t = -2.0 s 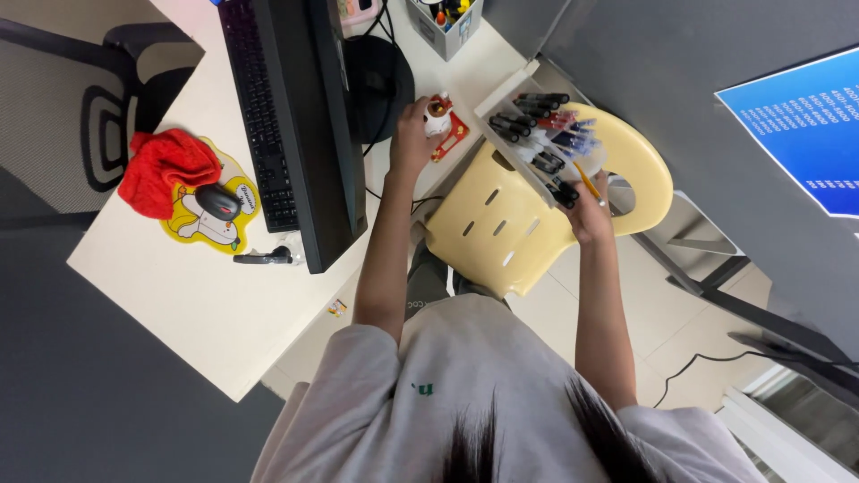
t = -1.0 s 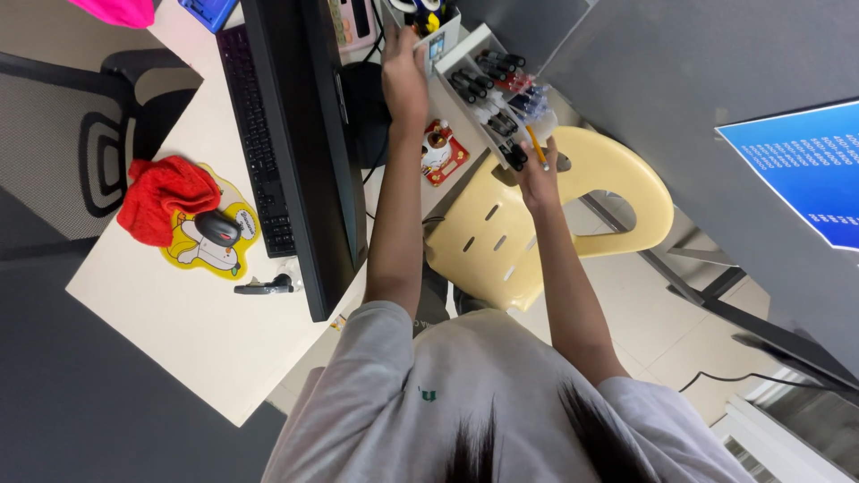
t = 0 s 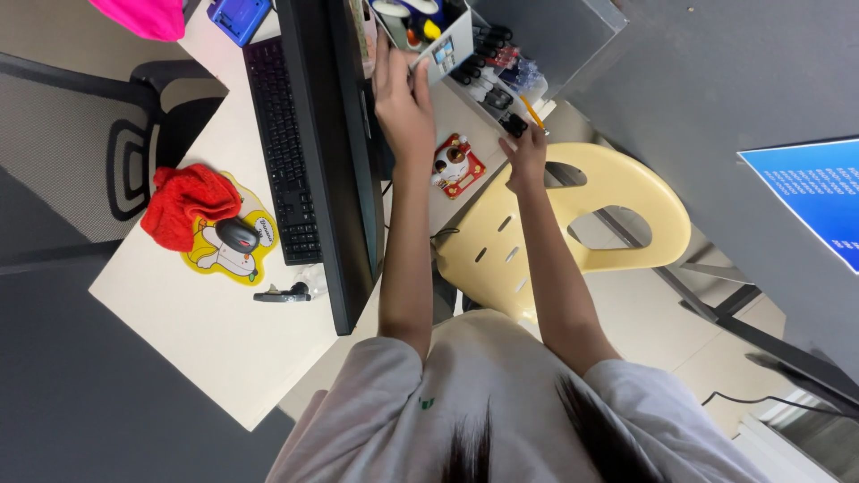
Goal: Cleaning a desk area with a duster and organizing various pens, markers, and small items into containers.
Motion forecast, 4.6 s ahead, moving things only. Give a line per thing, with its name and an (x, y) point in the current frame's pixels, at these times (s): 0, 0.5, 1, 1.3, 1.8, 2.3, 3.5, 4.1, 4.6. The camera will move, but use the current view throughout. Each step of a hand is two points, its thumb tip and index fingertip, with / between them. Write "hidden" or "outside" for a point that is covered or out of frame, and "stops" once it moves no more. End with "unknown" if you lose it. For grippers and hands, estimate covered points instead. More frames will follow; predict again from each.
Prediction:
lucky cat figurine on red base: (455, 164) (455, 164) (443, 183) (450, 167) (446, 169) (429, 197) hidden hidden hidden
gray square stationery holder: (425, 36) (469, 124) (455, 238) (447, 240) (440, 258) (407, 327) outside outside outside
left hand: (422, 56)/(415, 60) (460, 178)/(452, 182) (453, 280)/(447, 282) (448, 276)/(443, 278) (440, 292)/(435, 295) (404, 357)/(398, 358) outside outside outside
right hand: (525, 128)/(525, 119) (493, 190)/(502, 171) (442, 179)/(444, 146) (456, 163)/(451, 128) (458, 172)/(459, 129) (439, 364)/(429, 291) outside/(91, 464) outside outside

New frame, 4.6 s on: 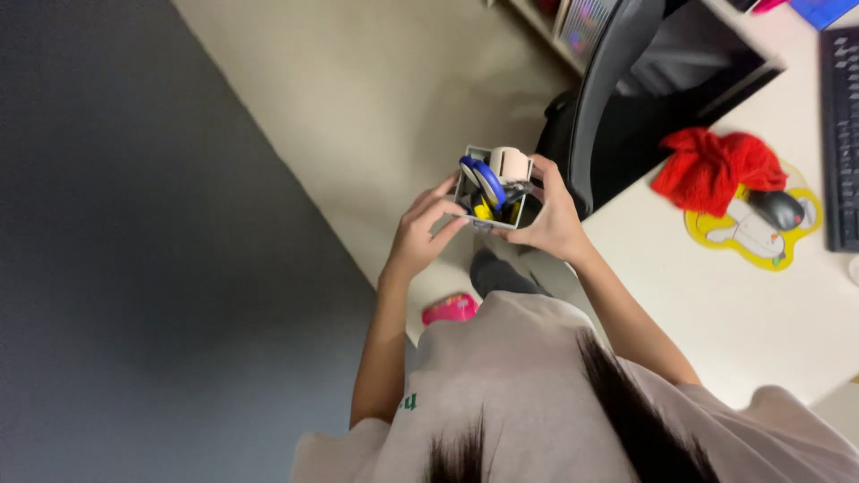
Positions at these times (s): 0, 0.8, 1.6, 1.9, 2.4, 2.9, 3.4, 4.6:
gray square stationery holder: (493, 188) outside outside outside outside outside outside outside
small blue square device: (821, 11) (821, 11) (821, 11) outside outside outside stops
left hand: (464, 220)/(456, 214) outside outside outside (795, 23)/(798, 29) (818, 9)/(815, 15) (814, 20)/(809, 30) outside
right hand: (496, 233)/(526, 156) outside outside outside outside outside outside outside

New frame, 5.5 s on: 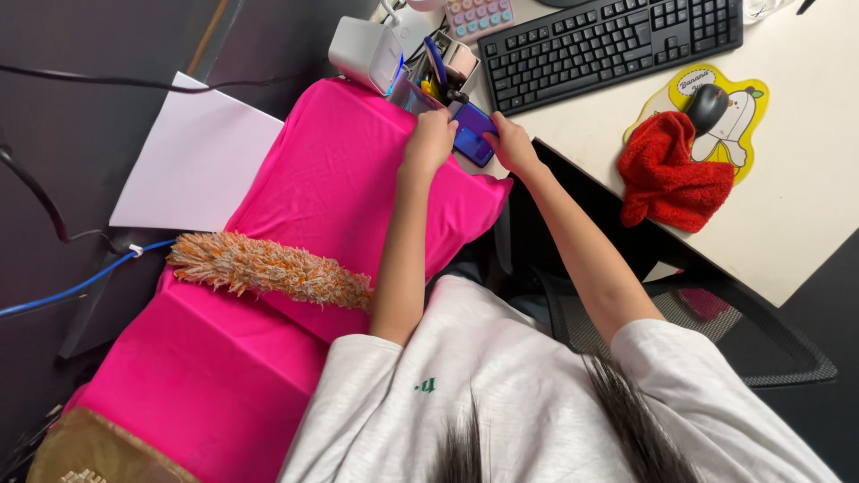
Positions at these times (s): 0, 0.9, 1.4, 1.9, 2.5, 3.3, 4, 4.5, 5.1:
small blue square device: (472, 133) (491, 154) (491, 154) (491, 154) (491, 154) (491, 154) hidden hidden hidden
clear plastic zip bag: (190, 479) (190, 479) (190, 479) (190, 479) (190, 479) (190, 479) outside outside outside
left hand: (458, 122)/(449, 125) (566, 235)/(560, 224) (511, 283)/(506, 270) (412, 403)/(405, 392) outside outside outside outside outside
right hand: (484, 135)/(492, 121) (567, 254)/(559, 221) (546, 316)/(527, 279) (460, 405)/(426, 388) outside outside (172, 479)/(164, 480) outside outside

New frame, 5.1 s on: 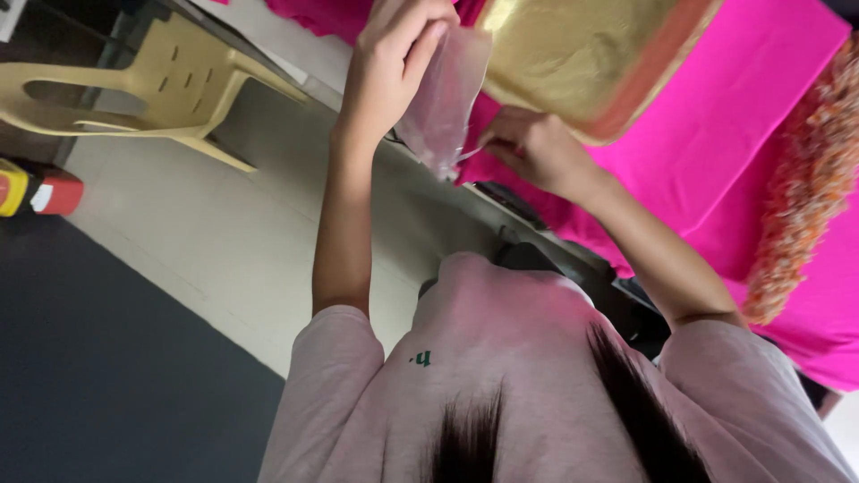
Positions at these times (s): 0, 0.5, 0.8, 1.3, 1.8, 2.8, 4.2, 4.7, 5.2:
clear plastic zip bag: (444, 97) (358, 233) (349, 239) (422, 202) (531, 102) (554, 21) (554, 2) (555, 10) (575, 29)
set of plain wooden clothespins: outside outside outside outside outside outside outside outside (609, 7)
left hand: (441, 24)/(443, 19) (336, 188)/(334, 184) (355, 196)/(341, 194) (444, 157)/(432, 149) (529, 61)/(534, 46) (588, 47)/outside (586, 26)/outside (582, 36)/outside (596, 61)/outside
right hand: (494, 149)/(488, 139) (375, 188)/(366, 173) (363, 220)/(352, 203) (460, 167)/(462, 159) (583, 80)/(576, 64) (599, 9)/outside outside outside outside

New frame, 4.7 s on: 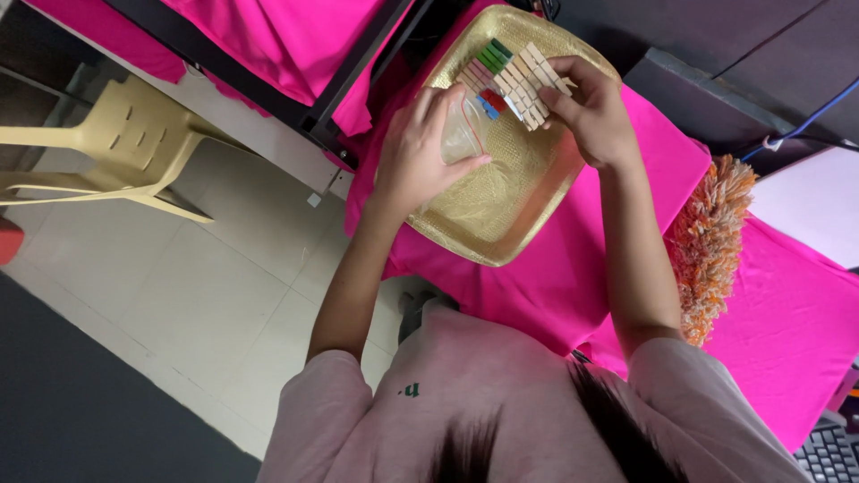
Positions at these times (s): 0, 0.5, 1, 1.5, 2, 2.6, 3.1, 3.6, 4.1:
clear plastic zip bag: (459, 137) (483, 150) (479, 145) (486, 142) (489, 149) (495, 144) (496, 154) (471, 159) (494, 113)
set of plain wooden clothespins: (532, 86) (511, 134) (508, 121) (506, 131) (516, 128) (527, 117) (505, 148) (476, 148) (497, 117)
left hand: (487, 160)/(457, 86) (505, 179)/(484, 99) (502, 168)/(474, 94) (507, 166)/(485, 98) (505, 178)/(495, 98) (515, 177)/(494, 89) (520, 177)/(509, 96) (488, 109)/(482, 113) (480, 87)/(454, 45)
right hand: (543, 93)/(541, 72) (508, 126)/(503, 97) (521, 98)/(541, 93) (513, 111)/(527, 101) (522, 105)/(526, 97) (540, 94)/(542, 89) (515, 151)/(516, 121) (506, 148)/(507, 120) (521, 137)/(522, 129)

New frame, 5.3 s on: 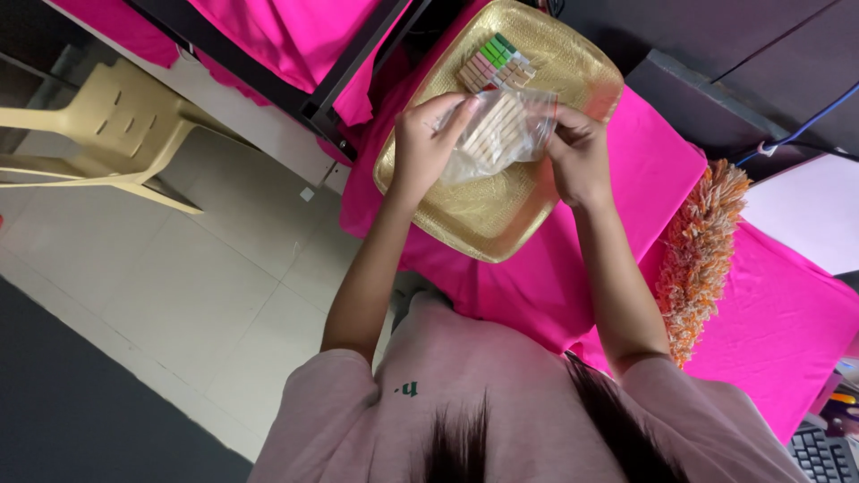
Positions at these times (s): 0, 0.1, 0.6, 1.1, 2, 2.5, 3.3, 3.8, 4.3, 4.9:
clear plastic zip bag: (494, 134) (492, 123) (489, 149) (483, 144) (511, 147) (510, 71) (520, 88) (493, 90) (511, 111) (499, 122)
set of plain wooden clothespins: (494, 130) (503, 118) (494, 150) (482, 147) (498, 156) (522, 88) (530, 93) (496, 92) (516, 108) (501, 106)
left hand: (471, 104)/(473, 104) (463, 95)/(462, 87) (483, 114)/(487, 103) (495, 112)/(496, 108) (528, 129)/(525, 114) (527, 143)/(522, 125) (536, 160)/(535, 146) (524, 114)/(502, 75) (528, 151)/(514, 89) (480, 118)/(501, 105)
right hand: (530, 129)/(528, 110) (541, 118)/(542, 99) (529, 129)/(523, 115) (515, 150)/(517, 124) (511, 159)/(508, 144) (541, 122)/(533, 118) (548, 122)/(546, 123) (523, 131)/(518, 121) (517, 142)/(572, 84) (520, 151)/(535, 108)

